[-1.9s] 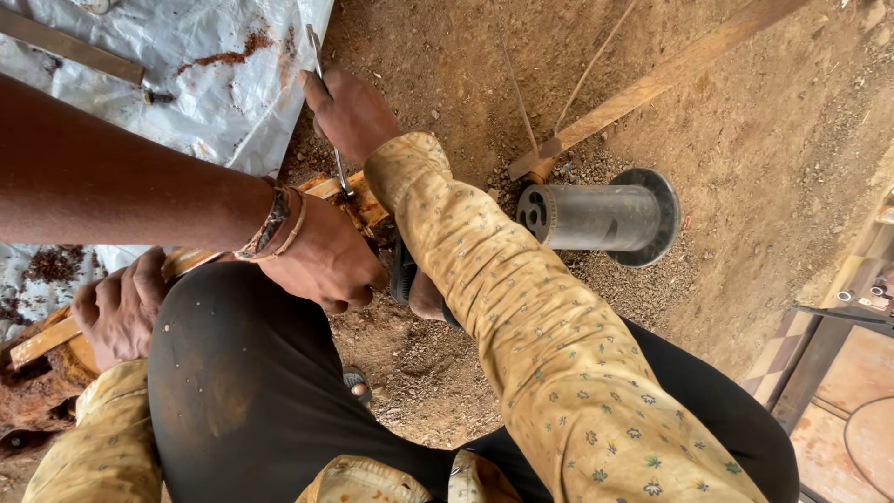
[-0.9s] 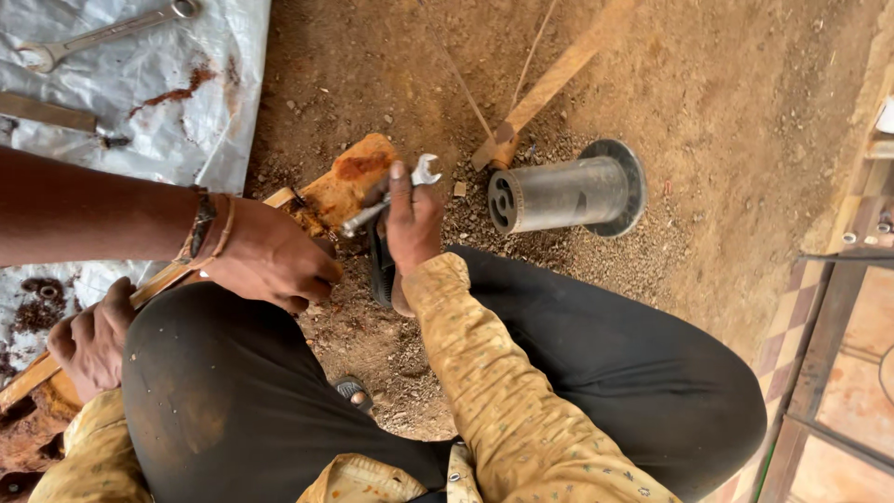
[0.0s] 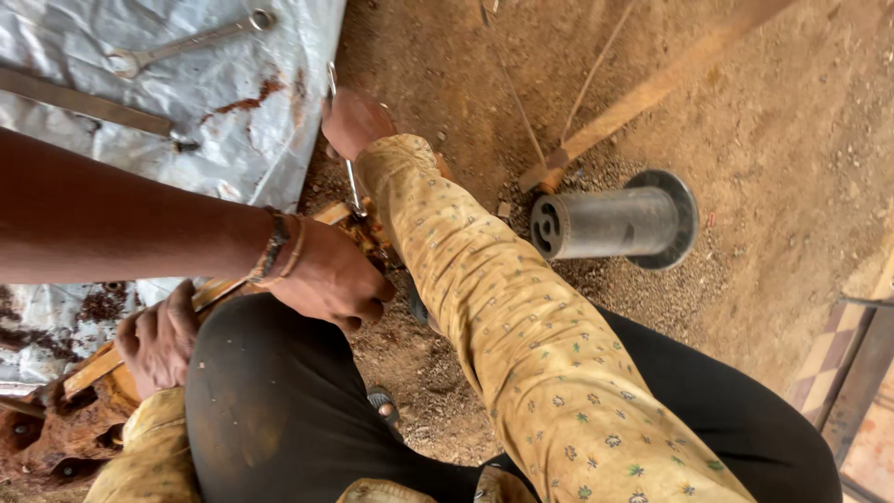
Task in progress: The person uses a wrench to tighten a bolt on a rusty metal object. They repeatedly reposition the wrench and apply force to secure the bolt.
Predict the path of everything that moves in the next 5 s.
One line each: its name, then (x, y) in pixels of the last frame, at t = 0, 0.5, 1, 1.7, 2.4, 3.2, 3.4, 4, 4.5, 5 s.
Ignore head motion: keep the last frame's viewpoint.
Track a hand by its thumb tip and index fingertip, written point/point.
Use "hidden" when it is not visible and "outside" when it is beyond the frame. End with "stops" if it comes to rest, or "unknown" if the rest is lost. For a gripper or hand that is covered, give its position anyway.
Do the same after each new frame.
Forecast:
silver combination wrench: (344, 142) (298, 149) (286, 136) (360, 292) (367, 278) (355, 295) (372, 282) (288, 186) (280, 207) (282, 206)
left hand: (235, 293)/(181, 273) (205, 317)/(160, 289) (171, 314)/(130, 273) (182, 338)/(147, 308) (182, 343)/(144, 311) (187, 353)/(144, 321) (185, 354)/(145, 325) (179, 350)/(142, 320) (177, 353)/(142, 321) (203, 359)/(166, 330)
right hand: (308, 88)/(327, 119) (258, 106)/(287, 131) (237, 88)/(266, 127) (366, 311)/(362, 309) (370, 278)/(359, 265) (350, 303)/(352, 286) (386, 280)/(383, 268) (235, 149)/(276, 160) (223, 194)/(246, 206) (218, 128)/(241, 168)

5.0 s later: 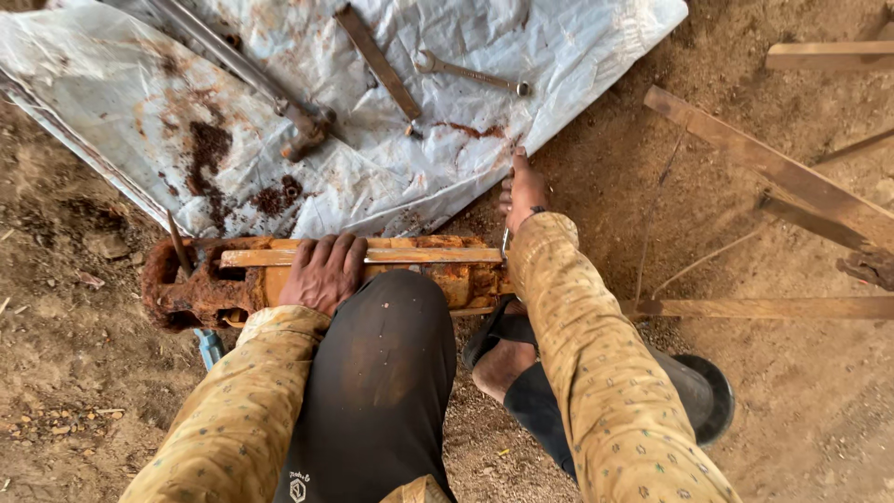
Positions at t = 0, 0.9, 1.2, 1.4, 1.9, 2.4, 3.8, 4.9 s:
silver combination wrench: (511, 204) (538, 312) (528, 300) (521, 298) (537, 303) (563, 219) (525, 195) (536, 290)
left hand: (368, 275)/(357, 236) (377, 281)/(376, 247) (380, 273)/(379, 240) (380, 273)/(380, 237) (386, 267)/(376, 235) (391, 264)/(380, 228) (392, 265)/(376, 226) (377, 267)/(374, 233)
right hand: (520, 129)/(501, 161) (547, 325)/(550, 323) (531, 330)/(536, 321) (519, 320)/(532, 310) (537, 321)/(539, 326) (537, 221)/(555, 227) (515, 121)/(509, 148) (538, 295)/(548, 287)

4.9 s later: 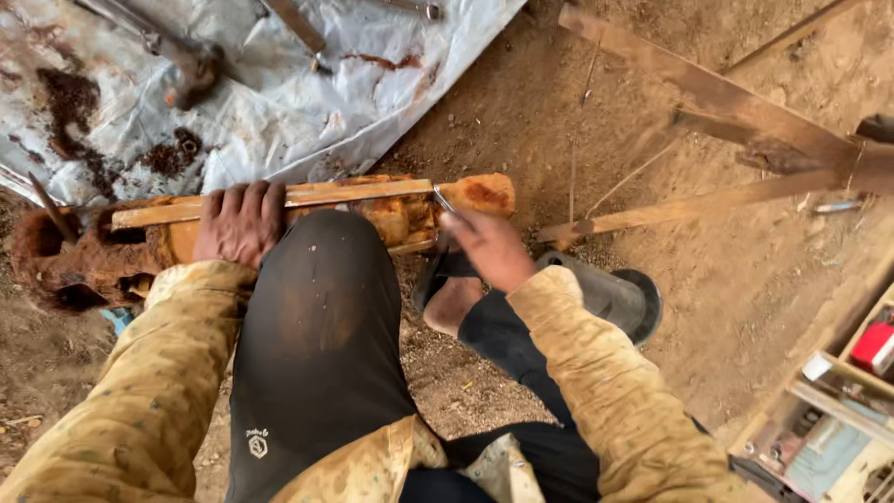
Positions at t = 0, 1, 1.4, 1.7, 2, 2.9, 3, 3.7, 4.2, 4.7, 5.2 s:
silver combination wrench: (457, 218) (471, 223) (465, 153) (458, 116) (445, 113) (444, 107) (455, 110) (457, 212) (469, 220) (458, 155) (450, 110)
left hand: (286, 216)/(276, 181) (287, 208)/(273, 171) (296, 201)/(277, 162) (300, 199)/(277, 160) (301, 200)/(277, 160) (290, 199)/(275, 160) (288, 201)/(278, 163) (284, 203)/(271, 164) (275, 193)/(266, 155) (284, 194)/(265, 159) (287, 191)/(267, 151)
right hand: (458, 222)/(469, 214) (477, 249)/(481, 235) (465, 65)/(457, 100) (468, 13)/(457, 52) (434, 16)/(426, 41) outside/(446, 35) (480, 4)/(471, 53) (464, 220)/(473, 225) (466, 233)/(469, 233) (437, 125)/(459, 150) outside/(455, 31)

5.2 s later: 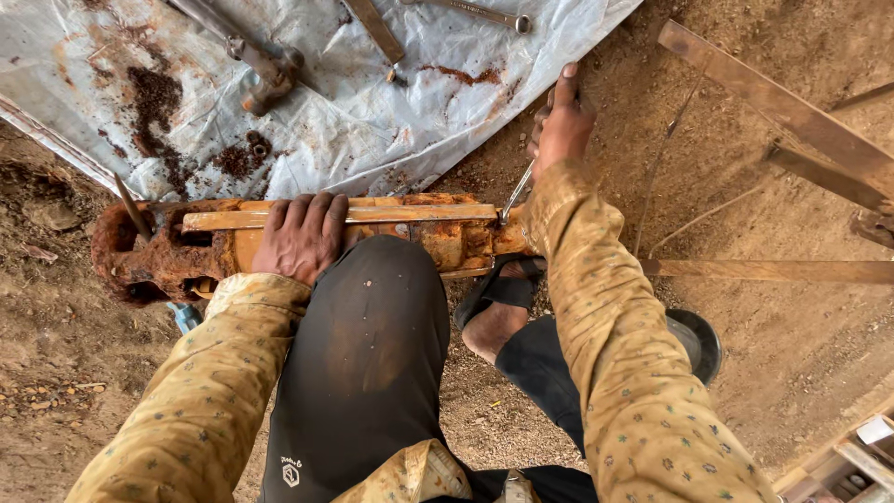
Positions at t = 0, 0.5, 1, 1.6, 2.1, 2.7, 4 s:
silver combination wrench: (532, 168) (522, 165) (558, 267) (508, 273) (547, 270) (522, 149) (514, 159)
right hand: (578, 46)/(552, 85) (552, 46)/(533, 90) (597, 262)/(583, 259) (516, 302)/(520, 305) (554, 281)/(565, 279) (488, 137)/(518, 125) (536, 30)/(516, 82)

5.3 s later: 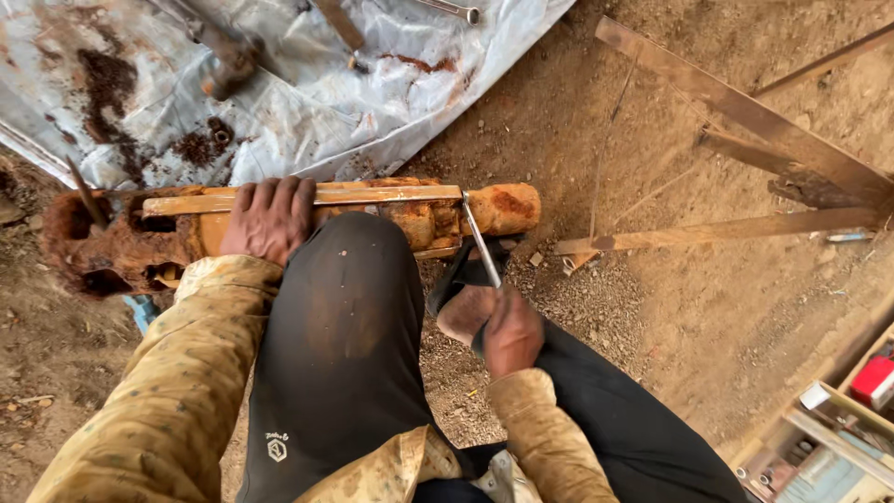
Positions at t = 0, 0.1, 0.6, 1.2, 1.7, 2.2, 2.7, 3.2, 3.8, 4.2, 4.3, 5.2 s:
silver combination wrench: (483, 250) (479, 253) (507, 246) (510, 165) (503, 192) (477, 242) (507, 228) (494, 132) (471, 125) (488, 138) (498, 169) (473, 237)
left hand: (325, 216)/(304, 176) (325, 216)/(308, 176) (317, 213)/(308, 176) (318, 208)/(309, 170) (322, 212)/(308, 174) (307, 205)/(307, 164) (317, 211)/(306, 172) (329, 204)/(310, 159) (326, 203)/(304, 160) (320, 210)/(302, 166) stops
right hand: (501, 285)/(503, 277) (491, 288)/(490, 294) (502, 266)/(504, 275) (493, 141)/(514, 156) (534, 167)/(514, 180) (474, 270)/(484, 275) (510, 244)/(517, 225) (439, 92)/(468, 110) (435, 92)/(464, 94) (477, 118)/(517, 116) (498, 156)/(538, 172) (472, 249)/(475, 255)

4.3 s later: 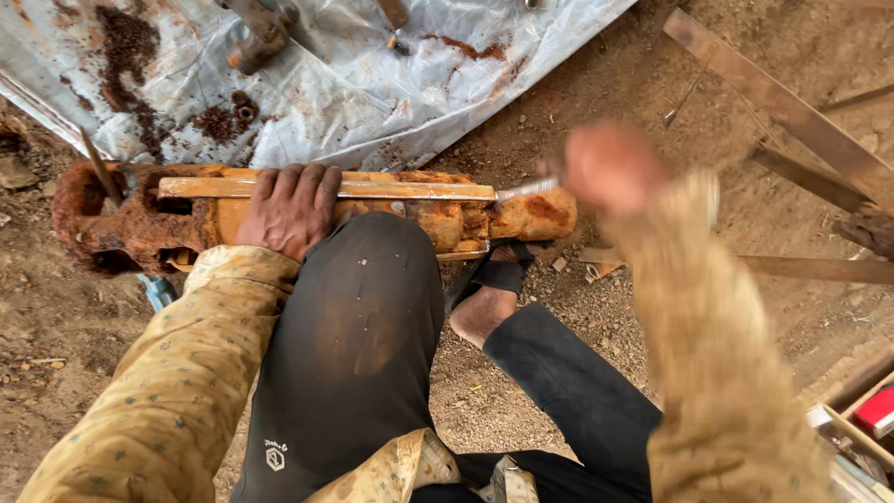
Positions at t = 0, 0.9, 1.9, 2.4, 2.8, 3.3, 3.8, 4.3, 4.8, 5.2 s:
silver combination wrench: (542, 184) (503, 248) (537, 243) (545, 223) (543, 150) (515, 128) (531, 147) (497, 257) (501, 273) (498, 244)
left hand: (342, 211)/(329, 167) (345, 214)/(327, 166) (345, 201)/(332, 161) (348, 204)/(334, 161) (347, 206)/(334, 158) (344, 203)/(331, 159) (345, 207)/(331, 162) (345, 205)/(335, 161) (346, 208)/(327, 182) (344, 226)/(336, 196)
right hand: (544, 171)/(586, 193) (500, 261)/(502, 265) (534, 261)/(538, 262) (570, 213)/(566, 214) (624, 20)/(573, 72) (522, 24)/(506, 59) (570, 50)/(542, 92) (484, 302)/(478, 289) (506, 303)/(512, 302) (495, 266)/(499, 268)

